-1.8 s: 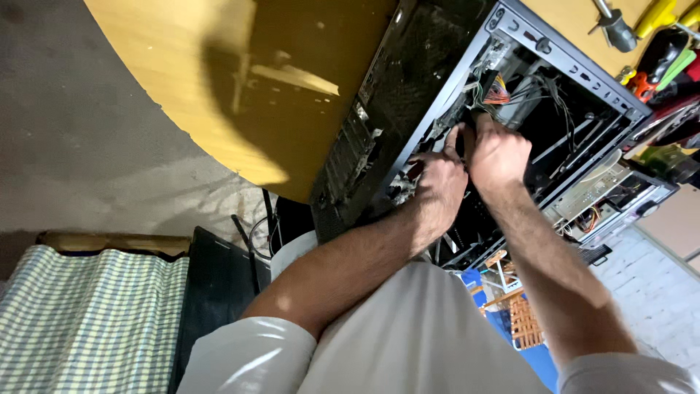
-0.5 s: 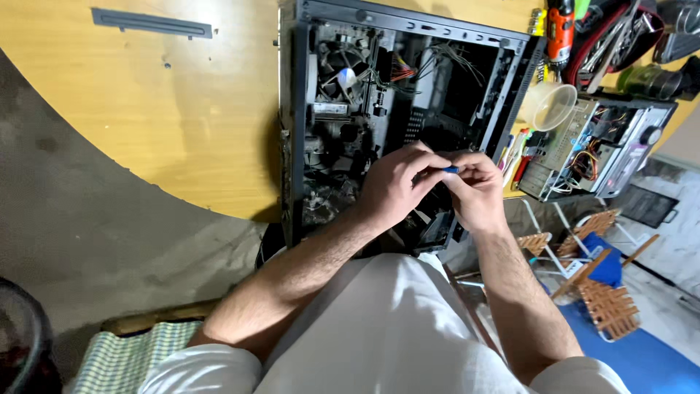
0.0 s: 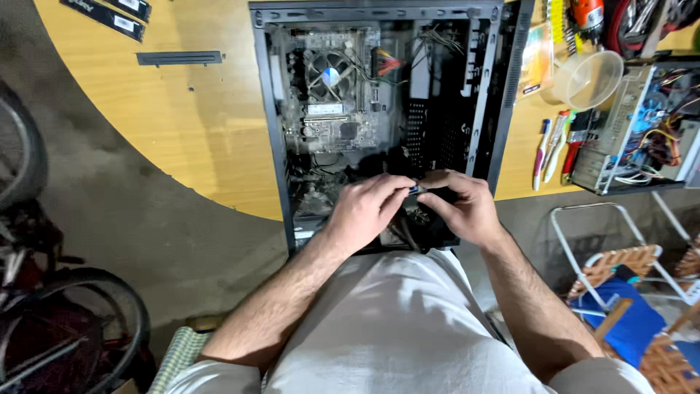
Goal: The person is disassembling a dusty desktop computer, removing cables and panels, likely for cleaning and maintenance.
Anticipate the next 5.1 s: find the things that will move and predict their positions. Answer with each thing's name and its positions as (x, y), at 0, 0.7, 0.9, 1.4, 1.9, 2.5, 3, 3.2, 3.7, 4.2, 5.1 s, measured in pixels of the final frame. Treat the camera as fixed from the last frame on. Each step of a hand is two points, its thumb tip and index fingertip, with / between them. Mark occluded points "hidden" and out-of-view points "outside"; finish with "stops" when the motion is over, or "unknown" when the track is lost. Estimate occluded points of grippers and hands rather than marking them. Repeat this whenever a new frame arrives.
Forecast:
black cable with blue connector: (415, 189) (417, 203) (404, 211) (346, 212) (341, 210) hidden hidden hidden hidden hidden hidden
left hand: (404, 187)/(409, 186) (395, 197)/(396, 192) (416, 217)/(407, 204) (353, 217)/(340, 215) (347, 212)/(341, 194) (318, 200)/(311, 201) (340, 221)/(319, 229) (338, 230)/(314, 239) (381, 202)/(387, 203) (326, 226)/(320, 165) (339, 198)/(341, 197)
right hand: (418, 194)/(422, 184) (425, 206)/(426, 196) (417, 218)/(418, 213) (415, 223)/(418, 224) (379, 219)/(366, 207) (349, 181)/(347, 177) (342, 150)/(339, 151) (347, 151)/(338, 154) (341, 182)/(329, 192) (469, 258)/(355, 220) (395, 97)/(385, 56)

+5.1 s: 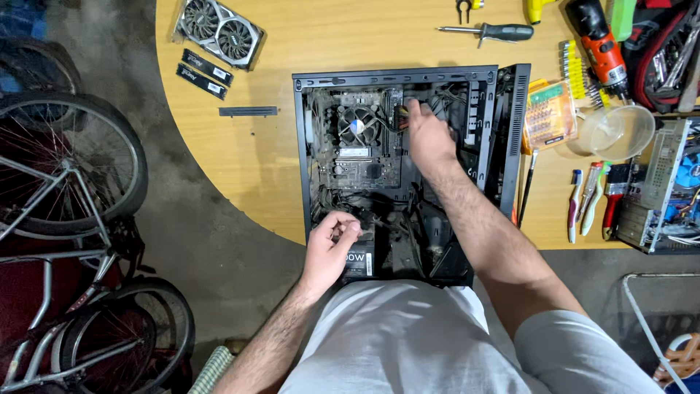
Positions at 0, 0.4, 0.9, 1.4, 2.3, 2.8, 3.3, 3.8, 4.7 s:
black case front panel: (514, 153) (514, 153) (514, 153) (514, 153) (514, 153) (514, 153) (514, 153) (508, 158) (492, 163)
small orange screwdriver: (515, 214) (515, 214) (515, 214) (515, 214) (515, 214) (502, 201) (535, 216) (520, 233) (511, 223)
multicolored power cable bundle: (405, 114) (406, 115) (399, 113) (406, 128) stops
left hand: (356, 225)/(358, 224) (366, 211)/(366, 209) (386, 221)/(386, 211) (377, 230)/(377, 220) (304, 243)/(304, 246) (359, 271)/(357, 278) (303, 257)/(301, 258) (296, 209)/(298, 207) (429, 245)/(421, 238)
right hand: (415, 142)/(407, 109) (400, 162)/(394, 159) (391, 126)/(395, 107) (399, 149)/(403, 129) (529, 221)/(528, 224) (498, 210)/(511, 215) (530, 219)/(534, 221) (489, 229)/(509, 224) (479, 224)/(511, 226)

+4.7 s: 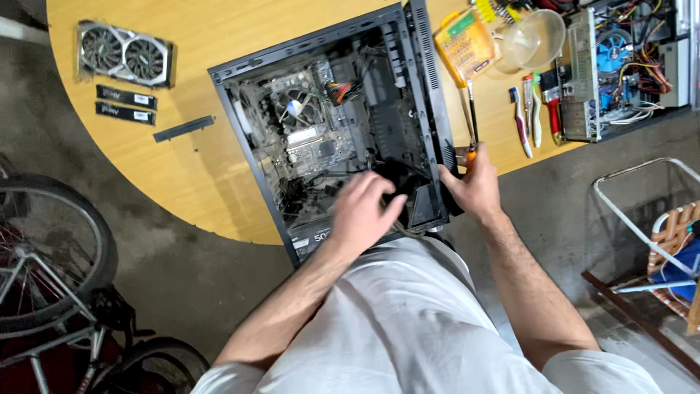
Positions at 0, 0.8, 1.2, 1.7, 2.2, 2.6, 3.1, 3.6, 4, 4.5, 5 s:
black computer tower case: (334, 137) (330, 139) (307, 145) (285, 145) stops
black case front panel: (435, 104) (437, 104) (416, 117) (401, 122) (408, 129) (409, 129) (407, 129) (397, 131) stops
small orange screwdriver: (471, 156) (468, 153) (450, 160) (433, 165) (434, 170) (434, 165) (429, 159) (422, 158) stops
multicolored power cable bundle: (342, 92) (342, 92) (342, 92) (342, 92) (319, 91) (303, 90) (324, 87) (310, 87) (311, 93) (305, 89) (308, 96)
left hand: (400, 197)/(391, 192) (438, 159)/(417, 177) (411, 176)/(390, 188) (362, 152)/(352, 166) (333, 113)/(325, 91) (323, 113)/(320, 108) (340, 102)/(332, 93) (320, 103)/(318, 97) (323, 105)/(316, 96) (313, 71)/(313, 82) (310, 70)/(320, 95)
right hand: (443, 166)/(471, 158) (439, 167)/(466, 154) (425, 176)/(449, 159) (407, 185)/(431, 165) (406, 189)/(431, 173) (406, 177)/(428, 164) (400, 172)/(426, 162) (397, 174)/(420, 165) (396, 175)/(419, 167) (392, 170)/(416, 162) (396, 170)/(418, 162)

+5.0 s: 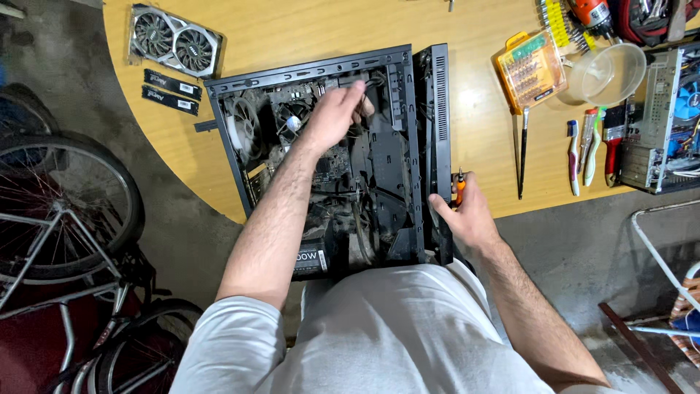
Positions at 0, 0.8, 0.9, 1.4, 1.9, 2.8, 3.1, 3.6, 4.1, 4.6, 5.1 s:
black computer tower case: (322, 164) (322, 164) (322, 164) (326, 157) (336, 159) (325, 180) (325, 186) (323, 182) (317, 173) (328, 176) (333, 173)
black case front panel: (440, 153) (439, 148) (439, 149) (434, 146) (440, 146) (445, 142) (457, 139) (449, 155) (451, 164) (446, 152) (447, 134)
small orange screwdriver: (460, 187) (461, 186) (461, 186) (467, 174) (467, 172) (474, 168) (489, 164) (488, 179) (462, 259) (482, 233) (465, 215)
left hand: (361, 90)/(367, 115) (358, 126)/(356, 118) (367, 141)/(359, 127) (419, 221)/(401, 215) (415, 203)/(398, 195) (419, 254)/(410, 263) (414, 262)/(404, 273) (393, 237)/(396, 228) (406, 255)/(407, 245) (429, 257)/(410, 276) (466, 234)/(452, 192)
right hand: (433, 197)/(457, 191) (433, 196)/(457, 190) (431, 196)/(457, 186) (435, 190)/(458, 174) (435, 192)/(457, 177) (445, 188)/(466, 172) (463, 184)/(484, 173) (458, 195)/(484, 185) (440, 263)/(446, 257) (456, 236)/(479, 221) (457, 225)/(462, 195)

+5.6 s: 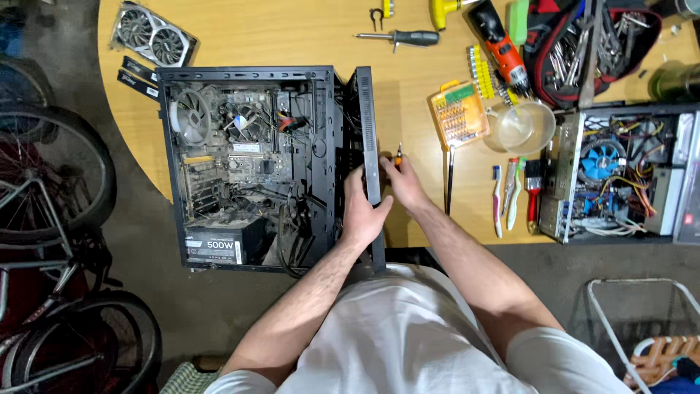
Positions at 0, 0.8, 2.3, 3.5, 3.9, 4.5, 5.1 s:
black computer tower case: (252, 170) (252, 170) (253, 178) (289, 129) (254, 189) (232, 204) (235, 229)
black case front panel: (369, 164) (367, 170) (344, 182) (432, 196) (404, 252) (381, 274) (372, 294)
small orange screwdriver: (398, 159) (401, 130) (372, 139) hidden (443, 189) (449, 232) (459, 241)
left hand: (389, 196)/(360, 164) (379, 204)/(360, 170) (343, 96)/(319, 109) (392, 255)/(357, 231) (363, 300)/(315, 272) (339, 329)/(279, 278) (332, 358)/(327, 329)
right hand: (377, 159)/(384, 167) (381, 121)/(388, 133) (355, 126)/(368, 132) (421, 169)/(433, 146) (397, 231)/(424, 198) (391, 250)/(425, 228) (420, 256)/(452, 254)

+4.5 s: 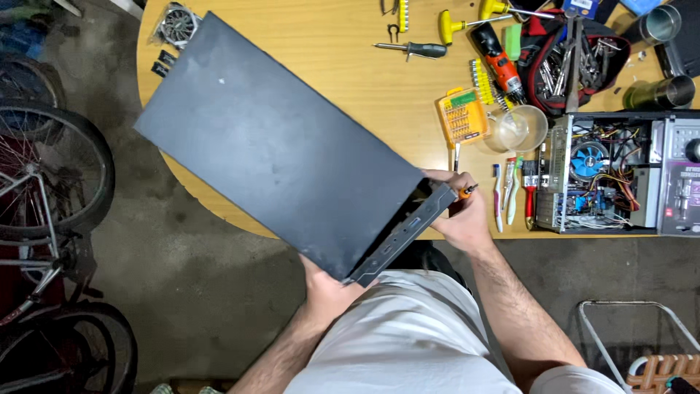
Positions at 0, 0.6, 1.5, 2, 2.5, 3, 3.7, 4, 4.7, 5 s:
black computer tower case: (279, 148) (278, 172) (310, 181) (305, 182) (336, 180) (326, 180) (310, 187) stops
black case front panel: (402, 234) (399, 242) (424, 247) (417, 247) (435, 236) (424, 245) (425, 238) (431, 240) (428, 232) (419, 241)
small orange screwdriver: (466, 193) (479, 192) (486, 187) (483, 187) (483, 179) (482, 191) (483, 204) (489, 198) (468, 185) (461, 200)
left hand: (362, 286)/(302, 241) (361, 300)/(352, 282) (383, 303)/(372, 286) (392, 299)/(376, 288) (390, 292)/(375, 280) (379, 296)/(366, 281) (436, 241)/(416, 227) (442, 242)/(421, 232) (435, 241)/(411, 222) (434, 242)/(411, 222)
right hand: (412, 212)/(443, 192) (443, 209)/(473, 203) (461, 216)/(483, 197) (457, 211)/(478, 194) (468, 204)/(478, 189) (463, 212)/(477, 201) (454, 216)/(480, 211) (457, 204)/(485, 203) (453, 198)/(411, 214) (449, 213)/(406, 214)

